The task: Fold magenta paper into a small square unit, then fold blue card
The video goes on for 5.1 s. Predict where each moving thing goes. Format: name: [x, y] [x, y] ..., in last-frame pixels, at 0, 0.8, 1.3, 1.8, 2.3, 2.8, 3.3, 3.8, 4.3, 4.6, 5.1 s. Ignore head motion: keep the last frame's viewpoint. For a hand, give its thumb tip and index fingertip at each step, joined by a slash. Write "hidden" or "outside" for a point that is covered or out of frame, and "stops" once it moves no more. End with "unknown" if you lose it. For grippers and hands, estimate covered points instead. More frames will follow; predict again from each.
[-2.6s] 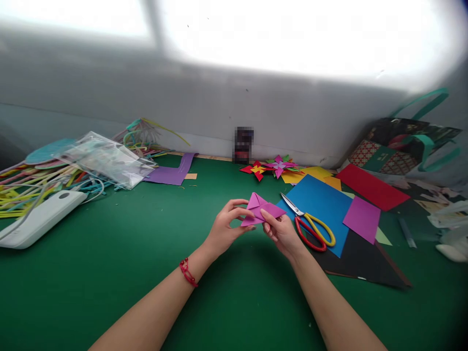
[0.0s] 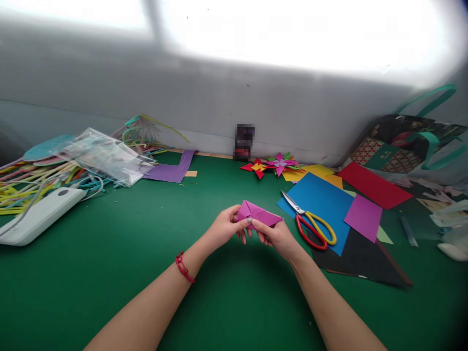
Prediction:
left hand: [254, 220]/[253, 217] [244, 206]/[251, 220] [246, 209]/[245, 216] [254, 221]/[253, 201] [250, 219]/[250, 218] [245, 216]/[247, 220] [244, 218]/[247, 220] [241, 215]/[242, 217] [240, 212]/[241, 212] [250, 213]/[248, 210] [249, 216]/[248, 231]
right hand: [254, 221]/[259, 236] [256, 217]/[256, 227] [252, 217]/[257, 204] [256, 213]/[257, 211] [261, 210]/[259, 210] [260, 212]/[256, 206] [260, 211]/[258, 205] [255, 218]/[255, 206] [253, 218]/[253, 210] stops

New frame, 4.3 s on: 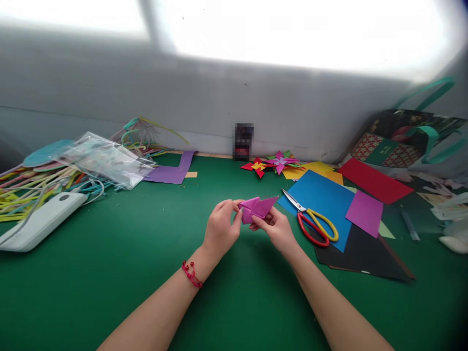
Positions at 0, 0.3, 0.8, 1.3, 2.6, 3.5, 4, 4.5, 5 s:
folded magenta paper: [256, 209] [258, 207] [255, 209] [256, 210] [261, 215] [258, 219] [258, 210] stops
left hand: [242, 212]/[243, 212] [251, 212]/[250, 209] [251, 215]/[250, 230] [250, 214]/[244, 235] [253, 218]/[247, 242] [252, 220]/[243, 241] [251, 214]/[249, 238] [250, 213]/[249, 240] [253, 216]/[249, 240]
right hand: [255, 217]/[254, 209] [256, 216]/[256, 210] [255, 218]/[254, 211] [256, 220]/[255, 214] [253, 218]/[261, 238] [252, 224]/[259, 237] [258, 216]/[256, 226] [257, 214]/[249, 232] [260, 215]/[262, 238]

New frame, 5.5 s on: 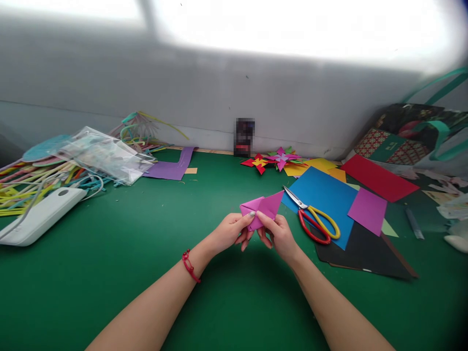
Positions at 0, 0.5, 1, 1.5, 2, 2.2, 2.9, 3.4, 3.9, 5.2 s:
folded magenta paper: [261, 209] [260, 216] [259, 211] [257, 210] [258, 210] [259, 210] [257, 205] [260, 210] [257, 212] [246, 201]
left hand: [253, 213]/[249, 239] [256, 217]/[249, 241] [252, 213]/[245, 237] [248, 211]/[240, 234] [247, 211]/[239, 234] [249, 211]/[242, 234] [252, 208]/[256, 232] [254, 212]/[244, 233] [253, 211]/[244, 232] [246, 206]/[249, 226]
right hand: [260, 213]/[261, 236] [267, 204]/[271, 225] [263, 210]/[263, 231] [259, 211]/[262, 232] [259, 213]/[263, 234] [260, 210]/[263, 230] [258, 210]/[256, 216] [257, 211]/[259, 229] [260, 210]/[268, 240] [254, 213]/[252, 208]

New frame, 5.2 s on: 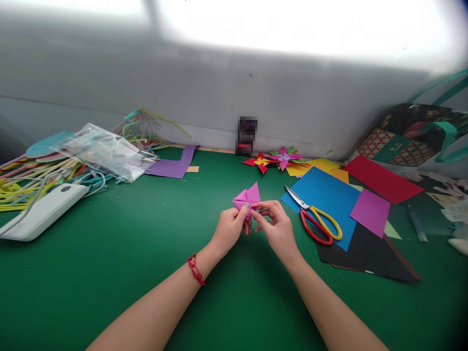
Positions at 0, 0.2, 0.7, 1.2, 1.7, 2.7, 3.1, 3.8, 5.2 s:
folded magenta paper: [248, 200] [249, 201] [251, 200] [254, 204] [253, 202] [257, 201] [256, 200] [258, 201] [254, 196]
left hand: [248, 205]/[251, 225] [250, 207]/[256, 224] [253, 207]/[257, 218] [249, 204]/[254, 207] [248, 203]/[253, 203] [252, 207]/[256, 205] [249, 203]/[249, 206] [248, 205]/[250, 207] [246, 201]/[247, 205]
right hand: [256, 212]/[255, 208] [256, 212]/[254, 210] [259, 210]/[257, 208] [258, 213]/[257, 212] [256, 214]/[257, 216] [259, 212]/[262, 217] [260, 210]/[260, 216] [260, 215]/[260, 220] [261, 209]/[266, 193]

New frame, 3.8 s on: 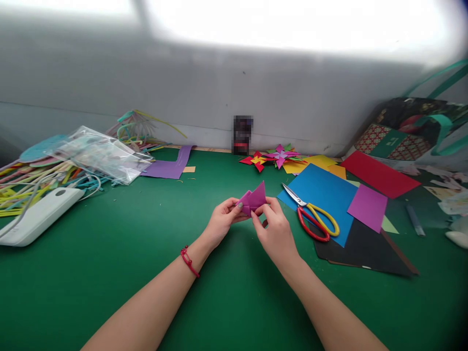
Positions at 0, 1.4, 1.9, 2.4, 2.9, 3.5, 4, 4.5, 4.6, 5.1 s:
left hand: [243, 204]/[246, 206] [241, 200]/[243, 204] [247, 205]/[245, 207] [247, 204]/[246, 208] [248, 205]/[248, 208] [250, 209]/[255, 210] [250, 209]/[252, 212] [252, 216]/[243, 191] [252, 215]/[247, 193] [248, 213]/[252, 200]
right hand: [256, 214]/[255, 219] [256, 208]/[261, 191] [256, 206]/[257, 206] [256, 206]/[258, 206] [259, 206]/[257, 212] [258, 209]/[254, 208] [255, 211]/[252, 213] [252, 206]/[256, 218] [252, 207]/[256, 220] [254, 206]/[250, 219]

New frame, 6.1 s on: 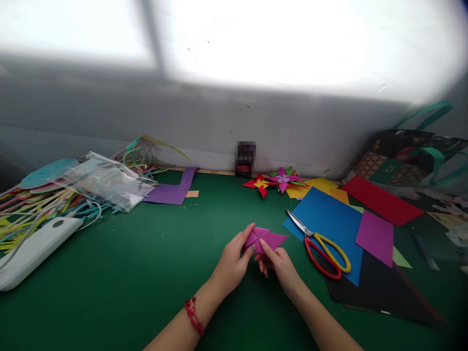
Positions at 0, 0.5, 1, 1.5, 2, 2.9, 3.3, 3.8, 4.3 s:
folded magenta paper: [264, 240] [263, 240] [262, 242] [262, 240] [263, 239] [266, 232] [252, 245] [254, 241] [261, 248]
left hand: [253, 245]/[254, 223] [254, 245]/[251, 224] [253, 247]/[250, 227] [254, 245]/[250, 227] [256, 244]/[249, 225] [255, 243]/[253, 249] [253, 240]/[253, 240] [246, 232]/[255, 240] [251, 237]/[258, 241]
right hand: [262, 240]/[256, 262] [262, 240]/[256, 263] [261, 242]/[254, 267] [260, 241]/[255, 265] [257, 244]/[257, 262] [273, 237]/[272, 242] [261, 247]/[259, 252] [264, 245]/[260, 242] [268, 242]/[270, 254]

